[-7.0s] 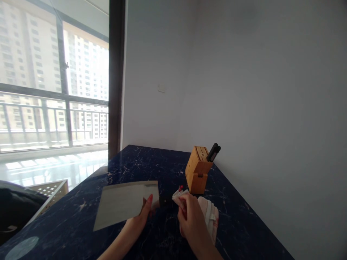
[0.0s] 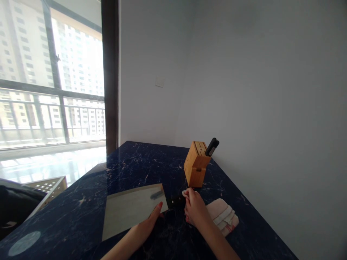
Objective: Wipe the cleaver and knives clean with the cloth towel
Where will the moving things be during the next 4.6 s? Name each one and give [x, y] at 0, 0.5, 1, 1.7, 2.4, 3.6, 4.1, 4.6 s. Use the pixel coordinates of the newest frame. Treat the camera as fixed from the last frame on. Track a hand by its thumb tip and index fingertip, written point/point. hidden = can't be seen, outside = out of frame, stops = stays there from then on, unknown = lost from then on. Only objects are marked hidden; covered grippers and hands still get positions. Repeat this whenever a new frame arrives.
steel cleaver with black handle: [142, 206] [142, 207] [136, 196] [166, 171] [143, 189] [154, 198] stops
pink and white patterned towel: [215, 214] [208, 215] [224, 223] [224, 223] [221, 221] [213, 215] stops
right hand: [188, 196]/[183, 195] [184, 207]/[177, 204] [178, 204]/[175, 188] [184, 190]/[179, 196] [193, 187]/[191, 189] [184, 194]/[179, 189] [179, 203]/[172, 200] [183, 204]/[175, 199]

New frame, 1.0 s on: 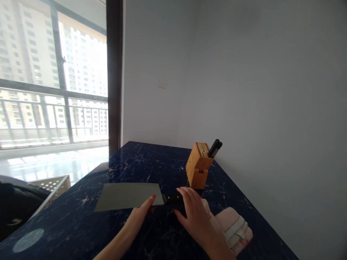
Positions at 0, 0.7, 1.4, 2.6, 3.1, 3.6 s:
steel cleaver with black handle: [138, 196] [168, 172] [145, 190] [157, 200] stops
pink and white patterned towel: [226, 227] [226, 227] [224, 224] [216, 218] stops
left hand: [155, 195]/[155, 211] [158, 194]/[162, 189] [149, 189]/[145, 177] [171, 208]/[173, 192] [167, 206]/[166, 200] [168, 208]/[165, 198]
right hand: [181, 206]/[178, 190] [186, 192]/[182, 198] [196, 189]/[193, 191] [186, 196]/[181, 191] [182, 205]/[174, 202] [185, 206]/[177, 201]

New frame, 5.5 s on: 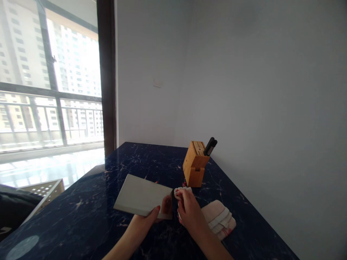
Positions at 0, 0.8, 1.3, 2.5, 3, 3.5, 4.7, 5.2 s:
steel cleaver with black handle: hidden [136, 184] [165, 185] [198, 137] [194, 140] [196, 138] stops
pink and white patterned towel: [210, 216] [214, 219] [205, 222] [205, 222] [205, 222] [205, 222] [205, 222] [212, 219]
small knife with black handle: [209, 146] [209, 146] [209, 146] [209, 146] [209, 146] [207, 147] [138, 181] [162, 193]
right hand: [184, 200]/[177, 195] [184, 192]/[183, 186] [203, 174]/[199, 170] [202, 114]/[204, 118] [194, 134]/[201, 136] [212, 145]/[211, 142] [169, 206]/[166, 199] [185, 207]/[182, 195]

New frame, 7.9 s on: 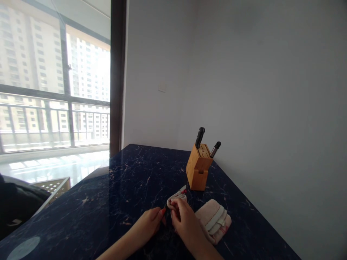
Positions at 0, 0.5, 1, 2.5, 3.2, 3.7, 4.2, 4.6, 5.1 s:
pink and white patterned towel: [205, 217] [206, 216] [208, 216] [207, 217] [205, 217] [206, 217] [207, 218] [214, 216] [217, 217]
right hand: [176, 210]/[170, 203] [178, 205]/[172, 199] [179, 205]/[173, 197] [178, 210]/[172, 207] [176, 210]/[170, 202] [177, 209]/[171, 203] [179, 208]/[173, 203] [187, 197]/[183, 192] [190, 192]/[189, 188]

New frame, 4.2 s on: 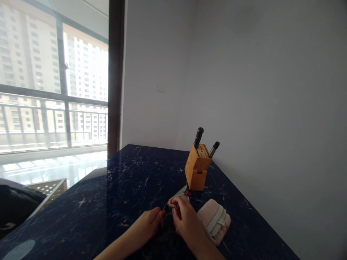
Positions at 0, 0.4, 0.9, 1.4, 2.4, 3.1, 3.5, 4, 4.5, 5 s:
pink and white patterned towel: [206, 218] [213, 216] [216, 217] [215, 217] [206, 218] [215, 216] stops
right hand: [178, 209]/[172, 203] [186, 197]/[182, 193] [189, 192]/[188, 188] [186, 193]/[184, 189] [175, 210]/[170, 206] [188, 191]/[186, 189] [189, 191]/[187, 190] [190, 190]/[190, 188] [186, 192]/[185, 189] [191, 190]/[191, 185]

